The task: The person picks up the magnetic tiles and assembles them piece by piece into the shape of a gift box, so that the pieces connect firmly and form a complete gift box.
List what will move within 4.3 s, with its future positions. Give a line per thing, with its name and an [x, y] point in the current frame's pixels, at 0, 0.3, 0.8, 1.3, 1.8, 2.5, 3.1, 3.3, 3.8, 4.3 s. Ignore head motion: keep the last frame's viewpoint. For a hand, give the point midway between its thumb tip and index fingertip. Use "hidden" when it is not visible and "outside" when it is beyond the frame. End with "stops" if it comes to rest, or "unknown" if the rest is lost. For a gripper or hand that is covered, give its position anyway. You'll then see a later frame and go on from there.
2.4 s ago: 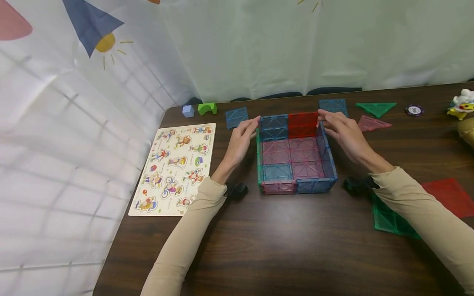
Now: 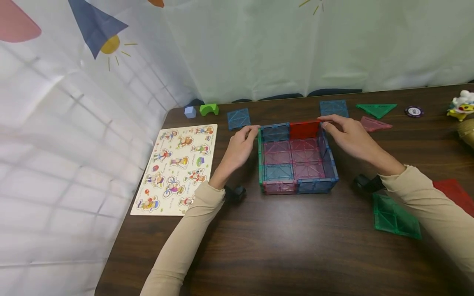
left hand: [252, 125] [251, 129] [258, 128] [266, 129] [267, 126] [266, 128] [255, 128] [253, 133] [258, 129] [258, 131]
right hand: [316, 120] [317, 122] [314, 122] [307, 124] [307, 124] [306, 123] [310, 126] [311, 128] [330, 114] [326, 113]

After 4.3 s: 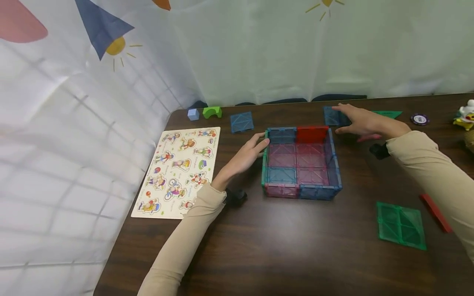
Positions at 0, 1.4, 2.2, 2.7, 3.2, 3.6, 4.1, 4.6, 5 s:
blue square magnetic tile: [337, 116] [319, 132] [315, 139] stops
blue square magnetic tile: [241, 122] [241, 122] [241, 122] [245, 121] [249, 127] [277, 131] [283, 139] stops
left hand: [261, 135] [261, 136] [255, 126] [240, 122] [243, 126] [273, 131] [282, 140] stops
right hand: [331, 118] [310, 133] [307, 143] [308, 142] [308, 142] [307, 142] [307, 142] [353, 142] [384, 211]

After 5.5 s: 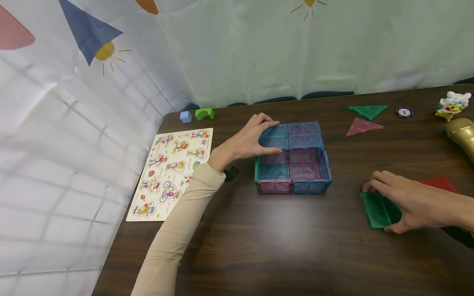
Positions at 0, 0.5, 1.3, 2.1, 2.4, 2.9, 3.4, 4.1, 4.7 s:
green square magnetic tile: [383, 210] [332, 151] [308, 162] [315, 161] stops
red square magnetic tile: [441, 186] [441, 186] [441, 186] [441, 186] [431, 194] [392, 164] [281, 162] [270, 166] [281, 164]
left hand: [274, 137] [274, 136] [273, 136] [273, 136] [274, 135] [274, 135] [265, 124] [264, 125] [253, 126]
right hand: [368, 215] [320, 158] [295, 166] [425, 188] [426, 201] [386, 168] [271, 164] [260, 168] [319, 119]

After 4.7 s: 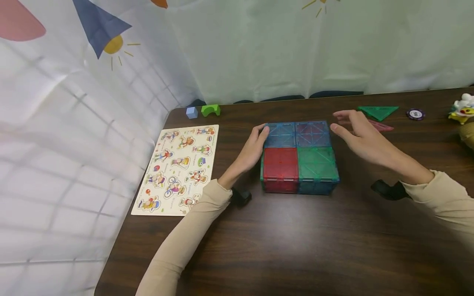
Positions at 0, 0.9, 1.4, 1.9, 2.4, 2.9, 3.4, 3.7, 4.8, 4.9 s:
pink triangular magnetic tile: [380, 127] [380, 127] [369, 139] [373, 133] [334, 133] [330, 142] [314, 143] [289, 141] stops
green triangular magnetic tile: [379, 111] [379, 111] [379, 111] [379, 111] [379, 111] [379, 111] [378, 111] [376, 112] [374, 126] [370, 119]
left hand: [260, 124] [267, 128] [268, 129] [268, 129] [283, 128] [307, 144] [295, 145] [275, 146] stops
right hand: [327, 119] [357, 125] [362, 139] [373, 130] [328, 132] [334, 127] [373, 111] [375, 112] [370, 126] [373, 122]

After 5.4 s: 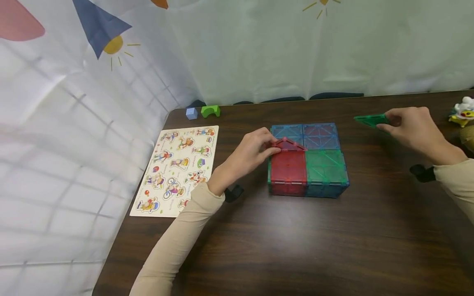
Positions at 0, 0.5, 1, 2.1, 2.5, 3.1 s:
green triangular magnetic tile: [373, 120] [333, 142] [327, 146] [328, 146] stops
left hand: [274, 149] [272, 149] [270, 149] [270, 148] [242, 115] [244, 136]
right hand: [378, 123] [339, 146] [330, 151] [334, 142] [378, 105] [376, 137]

